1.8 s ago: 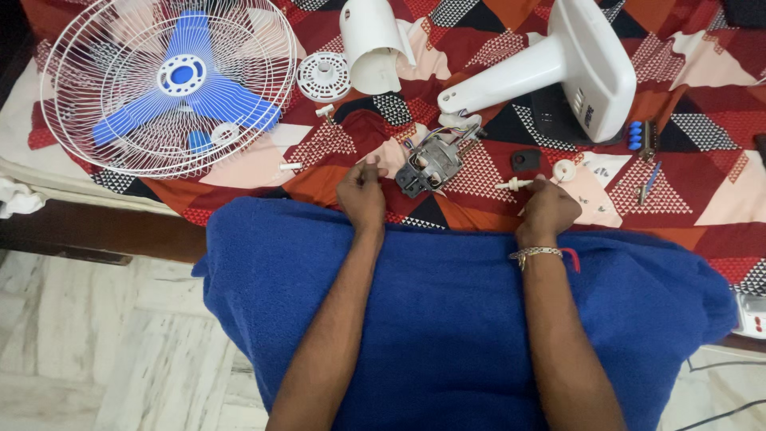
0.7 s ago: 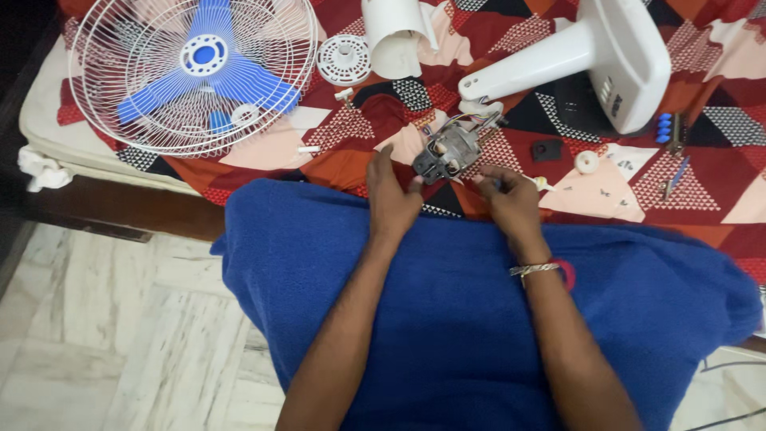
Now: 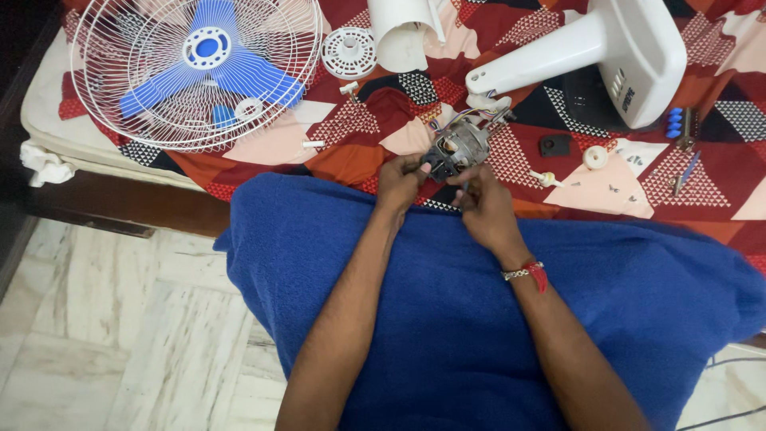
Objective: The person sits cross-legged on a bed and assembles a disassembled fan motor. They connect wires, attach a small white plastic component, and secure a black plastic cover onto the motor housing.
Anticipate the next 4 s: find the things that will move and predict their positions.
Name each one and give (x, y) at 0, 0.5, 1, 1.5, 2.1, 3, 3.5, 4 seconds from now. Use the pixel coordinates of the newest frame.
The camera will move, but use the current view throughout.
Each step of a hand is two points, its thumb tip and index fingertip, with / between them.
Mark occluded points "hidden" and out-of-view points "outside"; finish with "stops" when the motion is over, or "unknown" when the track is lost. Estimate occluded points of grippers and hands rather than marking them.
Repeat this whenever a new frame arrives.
thin blue tool: hidden hidden (532, 105) hidden hidden hidden hidden (446, 185)
right hand: (463, 194)/(463, 179) (488, 168)/(488, 164) (496, 115)/(502, 124) (487, 119)/(494, 133) (488, 119)/(495, 136) (489, 123)/(487, 137) (491, 163)/(487, 169) (454, 193)/(460, 190)

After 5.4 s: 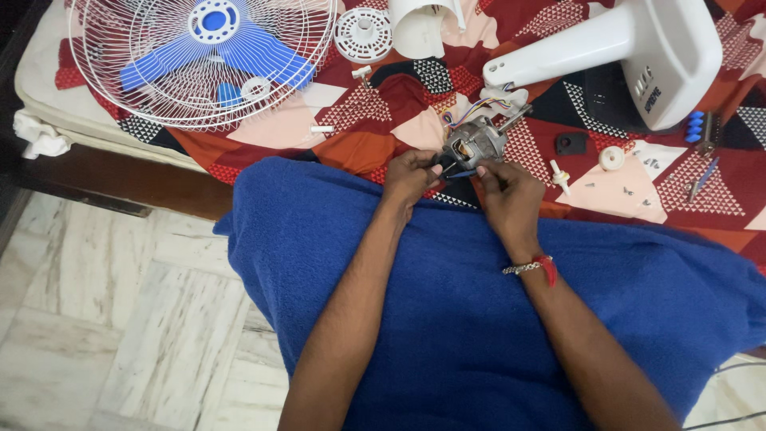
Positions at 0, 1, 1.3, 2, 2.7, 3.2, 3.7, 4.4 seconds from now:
grey metal fan motor: (473, 145) (473, 146) (473, 145) (473, 147) (490, 145) (509, 147) (497, 147) (480, 156)
thin blue tool: (462, 175) (462, 174) (488, 162) (486, 182) hidden hidden hidden hidden
left hand: (439, 167)/(440, 156) (439, 167)/(440, 155) (438, 163)/(430, 145) (441, 160)/(440, 157) (458, 142)/(459, 122) (470, 169)/(485, 135) (458, 154)/(474, 124) (458, 146)/(442, 123)
right hand: (482, 169)/(482, 160) (483, 168)/(484, 165) (514, 161)/(516, 157) (519, 179)/(513, 171) (483, 173)/(465, 170) (484, 171)/(471, 156) (478, 173)/(456, 162) (555, 166)/(553, 160)

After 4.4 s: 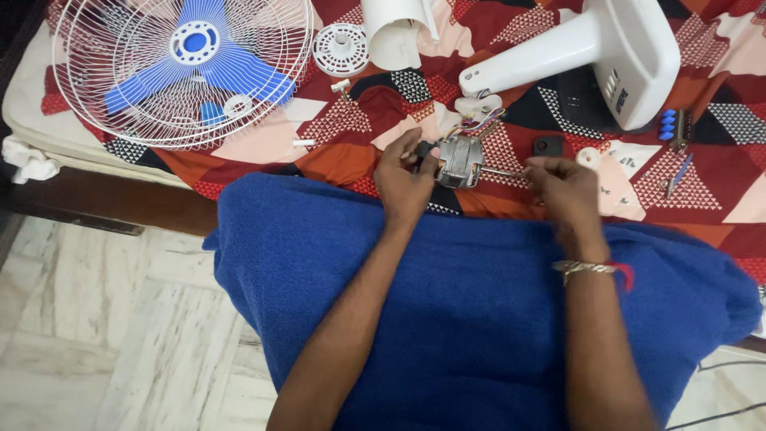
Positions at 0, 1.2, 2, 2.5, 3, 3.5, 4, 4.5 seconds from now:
white plastic gear shaft: hidden (538, 169) (451, 154) stops
left hand: (435, 153)/(418, 131) (431, 148)/(422, 133) (432, 150)/(433, 136) (438, 155)/(435, 142) stops
right hand: (530, 169)/(528, 162) (550, 188)/(558, 183) (546, 205)/(537, 168) (502, 155)/(499, 120) (479, 150)/(517, 87) (463, 160)/(526, 83) (458, 159)/(520, 87) (455, 160)/(519, 86)

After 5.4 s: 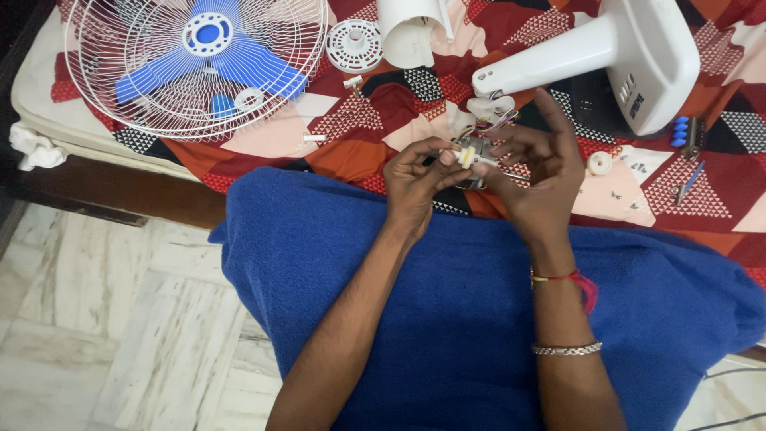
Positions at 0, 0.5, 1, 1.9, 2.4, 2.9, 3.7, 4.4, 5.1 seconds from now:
white plastic gear shaft: (467, 157) (449, 145) (433, 142) (438, 145) (443, 147) stops
thin blue tool: hidden hidden (423, 180) (510, 164) (557, 138) (487, 143) (457, 185) stops
left hand: (450, 154)/(451, 145) (431, 143)/(432, 134) (416, 140)/(416, 131) (420, 142)/(423, 133) (426, 145)/(428, 136) (426, 144)/(427, 135) (429, 145)/(431, 136) stops
right hand: (476, 167)/(536, 96) (502, 164)/(499, 164) (415, 187)/(430, 189) (499, 184)/(506, 186) (549, 132)/(540, 128) (487, 159)/(490, 134) (455, 164)/(457, 157) stops

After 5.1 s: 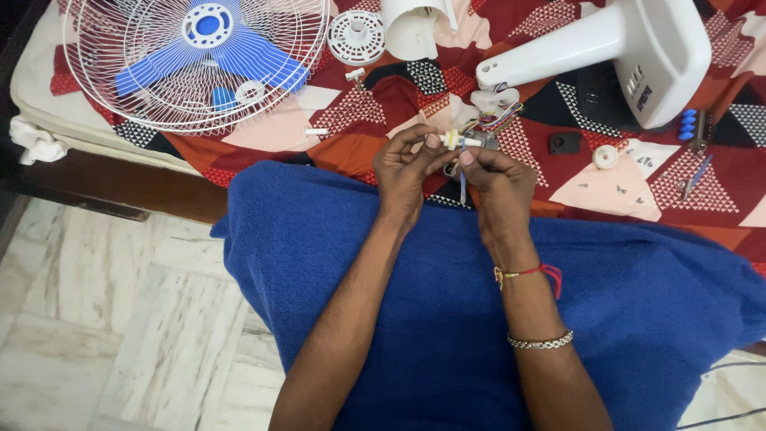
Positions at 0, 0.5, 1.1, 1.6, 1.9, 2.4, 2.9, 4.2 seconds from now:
white plastic gear shaft: (451, 140) (447, 139) (451, 143) (457, 154) stops
thin blue tool: (463, 180) (459, 142) (471, 150) (468, 167) stops
left hand: (433, 138)/(436, 130) (430, 138)/(431, 129) (434, 138)/(437, 129) (446, 145)/(449, 135) stops
right hand: (463, 155)/(461, 147) (464, 151)/(458, 153) (482, 148)/(483, 141) (473, 169)/(472, 160) stops

